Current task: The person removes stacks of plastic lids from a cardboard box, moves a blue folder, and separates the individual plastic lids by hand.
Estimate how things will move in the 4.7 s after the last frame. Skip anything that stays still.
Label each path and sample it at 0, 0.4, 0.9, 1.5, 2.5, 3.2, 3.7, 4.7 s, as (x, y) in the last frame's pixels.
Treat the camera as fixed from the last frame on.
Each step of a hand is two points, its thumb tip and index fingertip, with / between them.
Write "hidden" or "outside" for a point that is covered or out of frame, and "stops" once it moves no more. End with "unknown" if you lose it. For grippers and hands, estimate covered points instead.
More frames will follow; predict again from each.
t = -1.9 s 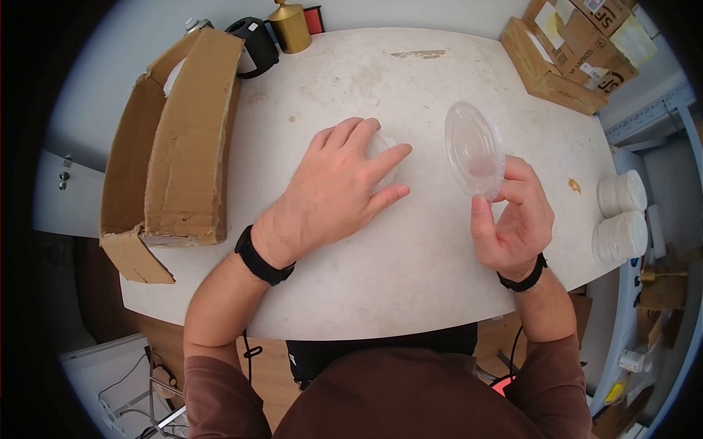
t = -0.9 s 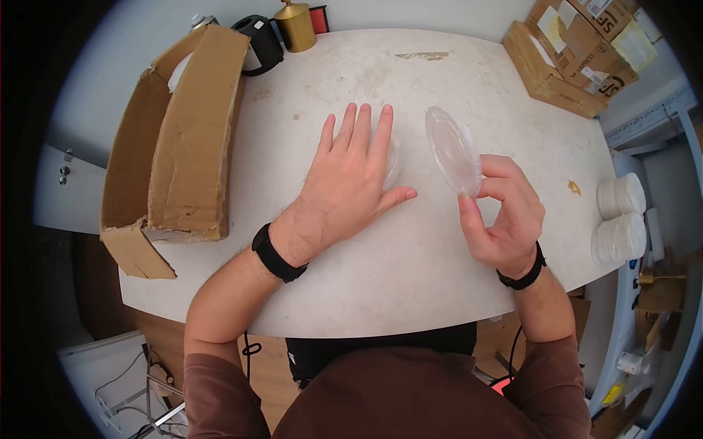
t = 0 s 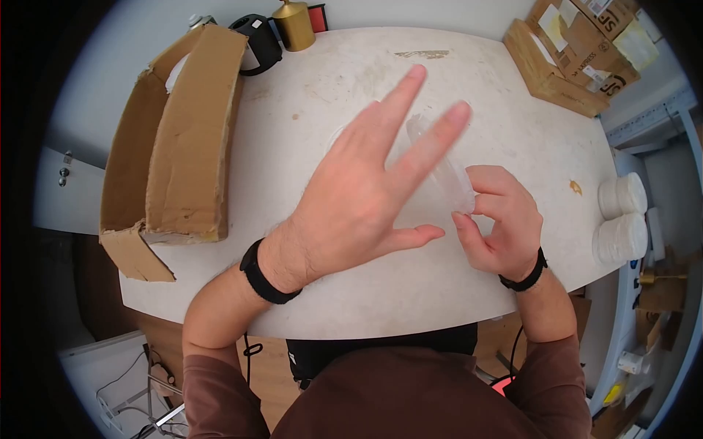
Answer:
clear plastic lid: (442, 165) (422, 169) (367, 150) (372, 153) hidden hidden hidden hidden
stack of plastic lids: (374, 158) (374, 158) (374, 158) (374, 158) (374, 158) (374, 158) (369, 166) (290, 157)
left hand: (419, 219)/(453, 108) (414, 219)/(468, 130) (393, 183)/(385, 110) (394, 180)/(404, 140) (397, 161)/(405, 117) (387, 157)/(404, 109) (380, 169)/(361, 120) (272, 167)/(263, 75)
right hand: (458, 204)/(473, 204) (440, 238)/(457, 221) (447, 210)/(457, 193) (448, 209)/(455, 195) (447, 207)/(451, 196) (444, 205)/(448, 198) (450, 193)/(454, 187) (463, 189)/(467, 187)

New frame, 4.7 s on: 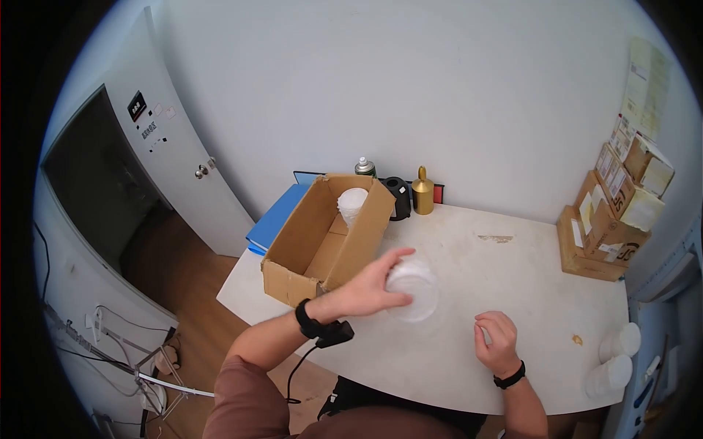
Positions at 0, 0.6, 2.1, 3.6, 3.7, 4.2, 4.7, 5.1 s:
stack of plastic lids: (411, 291) (331, 230) stops
tall stack of plastic lids: (607, 375) (607, 375) (607, 375) (604, 376) (594, 373) (502, 323) (500, 329) (496, 324)
left hand: (409, 295)/(412, 255) (325, 221)/(329, 223) (342, 248)/(344, 253) (483, 375)/(496, 366) (478, 369)/(492, 360) (493, 342)/(509, 290) (494, 349)/(511, 307) (491, 347)/(505, 302)
right hand: (479, 326)/(480, 325) (477, 327)/(478, 327) (474, 328)/(476, 328) (622, 368)/(614, 367) (615, 367)/(605, 364) (517, 310)/(509, 305) (516, 330)/(514, 327) (502, 322)/(496, 317)

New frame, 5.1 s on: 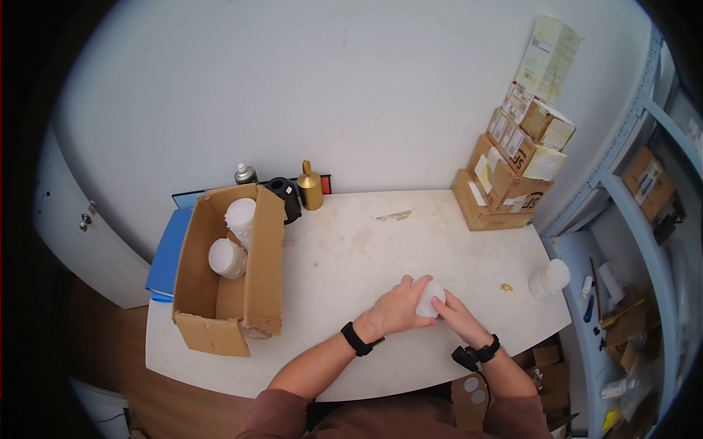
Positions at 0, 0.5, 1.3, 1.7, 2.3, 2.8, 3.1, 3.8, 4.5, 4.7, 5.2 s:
tall stack of plastic lids: (427, 300) (426, 299) (422, 292) (420, 292) (421, 286) (419, 277) (413, 272) (384, 252) (393, 301) (391, 300) (388, 305)
short stack of plastic lids: hidden hidden hidden hidden (411, 312) (411, 312) (411, 312) (412, 306) (451, 279) stops
left hand: (431, 323)/(429, 277) (417, 325)/(428, 271) (416, 315)/(421, 260) (415, 315)/(419, 260) (419, 313)/(418, 252) (413, 269)/(412, 249) (409, 266)/(414, 253) (388, 252)/(377, 229) (395, 301)/(394, 286) (393, 299)/(388, 283) (393, 300)/(384, 282)
right hand: (432, 297)/(423, 292) (437, 300)/(436, 288) (445, 301)/(442, 284) (421, 323)/(433, 286) (422, 315)/(439, 281) (423, 307)/(444, 271) (420, 304)/(441, 265) (405, 326)/(410, 287) (421, 297)/(417, 267) (416, 301)/(401, 286) (402, 299)/(401, 296)

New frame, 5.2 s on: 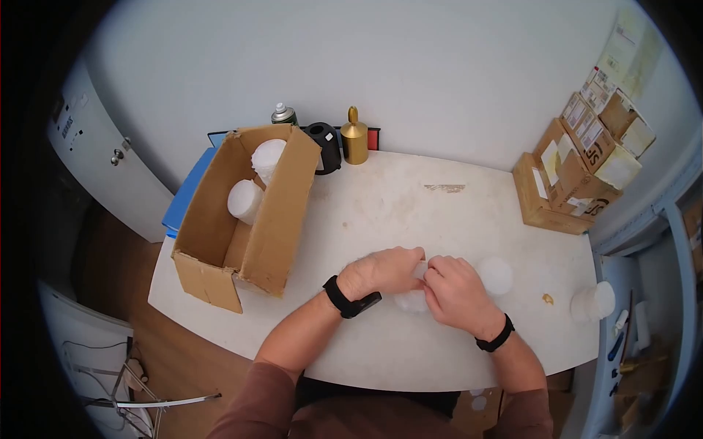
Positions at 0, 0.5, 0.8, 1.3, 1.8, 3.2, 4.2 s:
tall stack of plastic lids: (414, 290) hidden hidden hidden (435, 282) stops
clear plastic lid: (422, 271) (428, 276) (432, 280) (439, 285) (438, 273) (382, 263) (382, 263)
left hand: (421, 285)/(417, 260) (419, 295)/(439, 246) (417, 306)/(448, 250) (422, 313)/(441, 261) (437, 303)/(439, 241) (432, 286)/(441, 257) (440, 319)/(454, 256)
right hand: (433, 286)/(432, 283) (439, 287)/(433, 283) (448, 284)/(437, 278) (464, 272)/(454, 264) (474, 269)/(470, 248) (421, 308)/(444, 260) (426, 308)/(464, 268)

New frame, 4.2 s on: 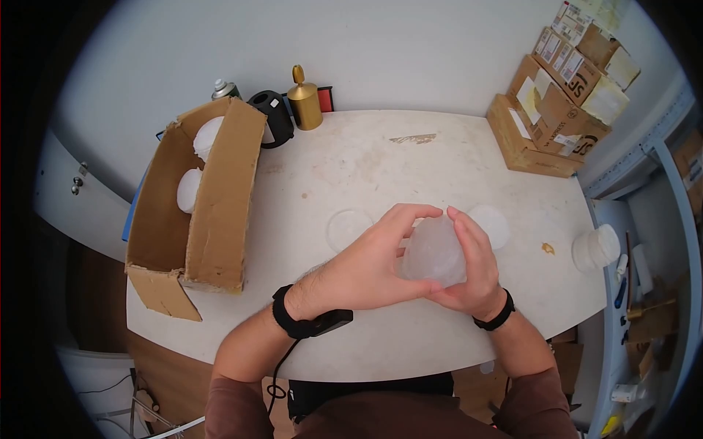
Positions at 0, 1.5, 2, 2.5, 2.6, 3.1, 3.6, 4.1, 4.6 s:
clear plastic lid: (433, 250) (358, 222) (351, 230) (353, 231) (352, 231) (351, 230) hidden hidden hidden
clear plastic lid: hidden (451, 234) (450, 237) (446, 238) (442, 240) (435, 257) (413, 227) (354, 229) hidden
clear plastic lid: hidden hidden hidden hidden hidden hidden (450, 248) (457, 233) (442, 230)
left hand: (432, 291)/(436, 209) (365, 245)/(363, 186) (359, 256)/(357, 208) (364, 257)/(362, 208) (371, 242)/(367, 185) (438, 288)/(436, 201) (420, 266)/(417, 169) (356, 252)/(357, 203) (368, 245)/(366, 177)
right hand: (413, 279)/(453, 221) (429, 254)/(459, 203) (428, 258)/(459, 204) (425, 261)/(451, 208) (423, 263)/(447, 212) (413, 272)/(440, 233) (445, 252)/(461, 223) (461, 240)/(459, 226) (449, 255)/(463, 217)

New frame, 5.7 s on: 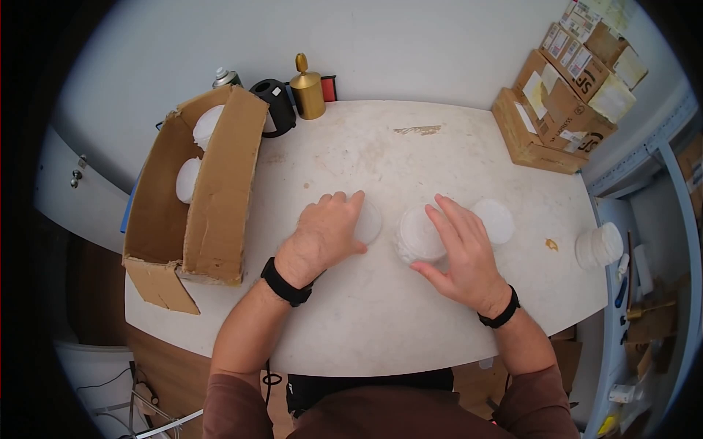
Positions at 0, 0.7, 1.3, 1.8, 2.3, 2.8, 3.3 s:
left hand: (357, 250)/(356, 197) (384, 227)/(391, 184) (445, 388)/(441, 358) (456, 325)/(464, 348) (421, 240)/(421, 239) (425, 244)/(416, 232) (425, 261)/(418, 237)
right hand: (416, 263)/(430, 208) (422, 261)/(434, 208) (430, 256)/(442, 208) (430, 254)/(444, 204) (432, 251)/(446, 204) (455, 235)/(448, 203) (455, 235)/(446, 207)

